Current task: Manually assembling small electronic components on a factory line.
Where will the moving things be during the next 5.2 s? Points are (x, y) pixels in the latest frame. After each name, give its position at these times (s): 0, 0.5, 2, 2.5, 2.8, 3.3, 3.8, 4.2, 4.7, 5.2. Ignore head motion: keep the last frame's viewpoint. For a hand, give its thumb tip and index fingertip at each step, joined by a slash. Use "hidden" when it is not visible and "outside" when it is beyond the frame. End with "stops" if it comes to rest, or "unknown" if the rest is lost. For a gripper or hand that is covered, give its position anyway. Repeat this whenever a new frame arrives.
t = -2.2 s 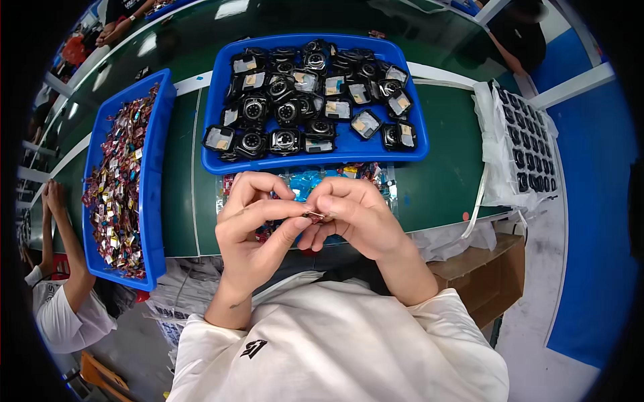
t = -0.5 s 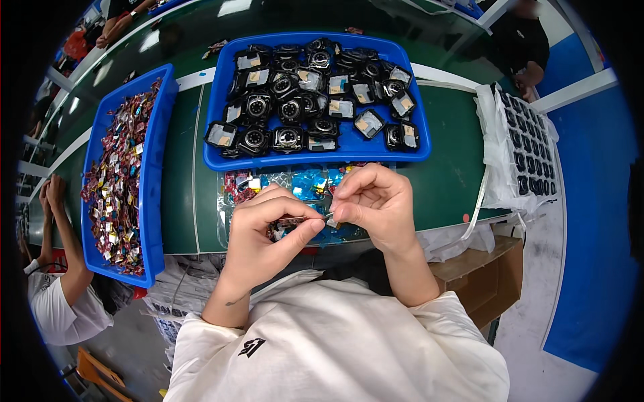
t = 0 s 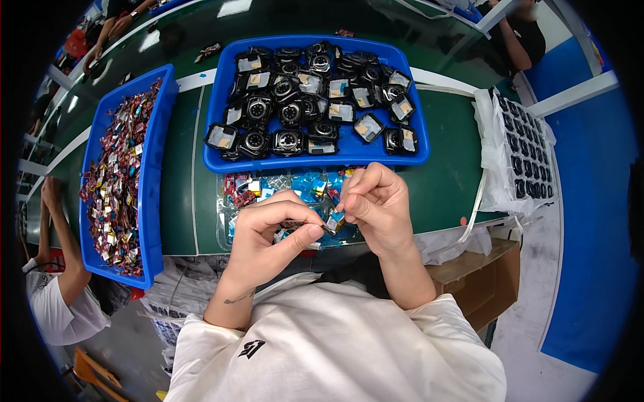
red circuit board with wired parts: (300, 224) (282, 217) (285, 196) (283, 197) (289, 201) (303, 196) (300, 195) (290, 204) (288, 205) (285, 206)
black smartwatch case: (368, 128) (368, 128) (321, 188) (319, 189) (318, 187) (329, 187) (328, 189) (320, 195) (321, 202) (317, 203)
left hand: (319, 229)/(317, 223) (300, 219)/(299, 213) (309, 185)/(306, 184) (308, 188)/(304, 186) (310, 188)/(307, 187) (317, 190)/(312, 181) (316, 191)/(310, 179) (315, 189)/(309, 179) (314, 191)/(313, 182) (311, 195)/(307, 182)
right hand: (344, 201)/(354, 198) (348, 175)/(329, 158) (332, 185)/(321, 161) (323, 189)/(317, 166) (325, 185)/(320, 169) (340, 176)/(339, 160) (334, 184)/(334, 160) (329, 196)/(326, 163) (329, 201)/(323, 168) (324, 202)/(321, 169)

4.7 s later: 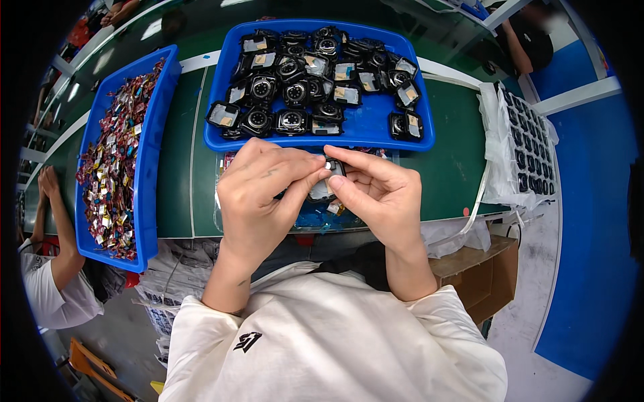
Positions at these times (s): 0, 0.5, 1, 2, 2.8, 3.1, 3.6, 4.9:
red circuit board with wired parts: (290, 184) (288, 185) (313, 187) (326, 182) (377, 26) (366, 18) stops
black smartwatch case: (326, 179) (321, 180) (339, 178) (334, 183) (379, 24) (369, 18) stops
left hand: (317, 170)/(317, 160) (314, 175)/(311, 161) (312, 195)/(311, 179) (317, 192)/(309, 181) (282, 184)/(282, 175) (281, 175)/(279, 168) (304, 181)/(318, 164) (322, 192)/(320, 169)
right hand: (333, 181)/(328, 147) (328, 181)/(326, 148) (343, 169)/(346, 151) (333, 187)/(333, 170) (381, 22)/(391, 27) (409, 10)/(402, 11) (347, 196)/(346, 178) (335, 175)/(336, 157)

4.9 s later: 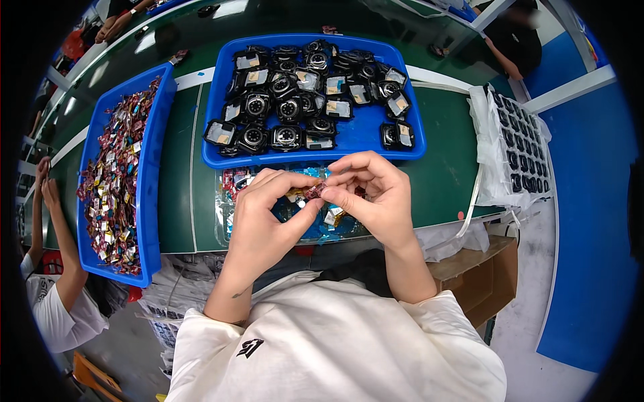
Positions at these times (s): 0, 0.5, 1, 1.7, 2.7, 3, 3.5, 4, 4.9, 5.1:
red circuit board with wired parts: (313, 192) (298, 182) (316, 199) (315, 199) (301, 220) (295, 216) (273, 205) (276, 212) (279, 218) (281, 219)
black smartwatch case: (404, 135) (404, 135) (404, 135) (404, 135) (404, 135) (404, 135) (404, 135) (404, 135) (401, 133) (417, 102)
left hand: (318, 205)/(315, 183) (309, 188)/(303, 173) (302, 195)/(301, 189) (309, 203)/(309, 194) (326, 228)/(320, 223) (321, 221)/(317, 216) (300, 202)/(297, 200) (303, 210)/(298, 210) (306, 213)/(301, 213) (307, 216)/(303, 216)
right hand: (330, 188)/(331, 171) (318, 197)/(319, 179) (325, 210)/(328, 203) (336, 192)/(336, 183) (332, 226)/(329, 217) (330, 217)/(333, 214) (329, 188)/(334, 178) (409, 131)/(402, 113) (408, 123)/(406, 110) (423, 96)/(432, 96)

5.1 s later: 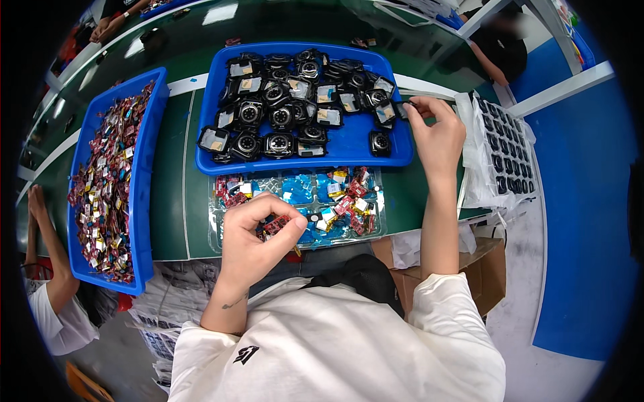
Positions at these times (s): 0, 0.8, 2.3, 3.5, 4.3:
red circuit board with wired parts: (275, 225) (294, 191) (330, 188) (413, 61) (399, 64)
black smartwatch case: (404, 110) (324, 181) (332, 186) (417, 60) (399, 62)
left hand: (300, 222)/(295, 222) (307, 184)/(306, 180) (313, 198)/(313, 190) (293, 201)/(291, 200) (293, 199)/(301, 192)
right hand: (410, 104)/(419, 104) (322, 186)/(318, 160) (328, 187)/(342, 182) (424, 60)/(426, 63) (372, 180)/(377, 167)

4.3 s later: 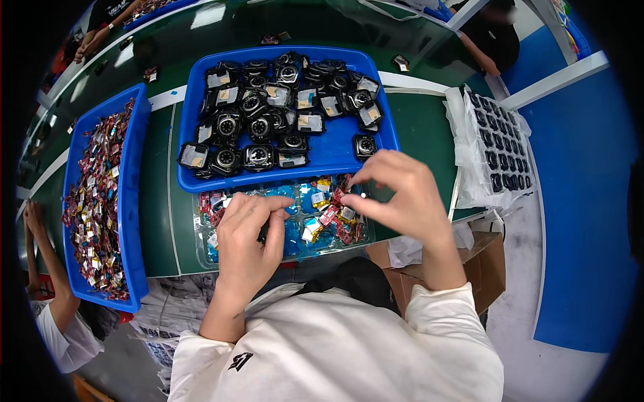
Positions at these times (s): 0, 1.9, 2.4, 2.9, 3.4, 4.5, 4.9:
red circuit board with wired parts: (340, 196) (287, 229) (279, 240) (266, 237) (268, 239) (270, 225) (292, 223)
black smartwatch case: (361, 98) (361, 98) (361, 98) (361, 98) (361, 98) (305, 210) (308, 211)
black smartwatch case: (369, 115) (369, 115) (369, 115) (369, 115) (375, 126) (375, 134) (375, 134)
left hand: (278, 211)/(285, 203) (291, 232)/(288, 227) (305, 240)/(302, 238) (286, 234)/(285, 233) (290, 239)/(289, 237) (292, 214)/(292, 210) (301, 222)/(300, 213)
right hand: (360, 186)/(366, 172) (310, 224)/(310, 209) (321, 237)/(324, 241) (333, 188)/(332, 161) (353, 179)/(360, 151) (304, 218)/(299, 193) (312, 211)/(309, 194)

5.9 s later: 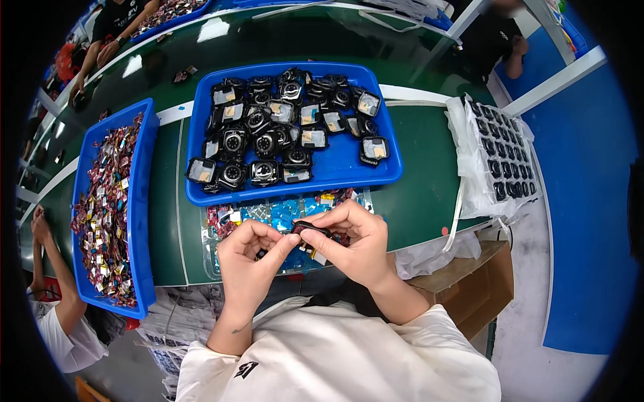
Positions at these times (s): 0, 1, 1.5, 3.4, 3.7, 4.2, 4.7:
red circuit board with wired parts: (305, 230) (408, 74) (370, 79) stops
black smartwatch case: (314, 232) (407, 71) (367, 75) stops
left hand: (292, 238)/(281, 238) (227, 227)/(215, 225) (256, 230)/(256, 224) (291, 245)/(286, 236) (292, 244)/(290, 239) stops
right hand: (308, 236)/(317, 225) (423, 67)/(422, 74) (432, 87)/(417, 98) (308, 239)/(306, 235) (304, 248)/(306, 254) (300, 238)/(296, 238) (301, 239)/(302, 240)

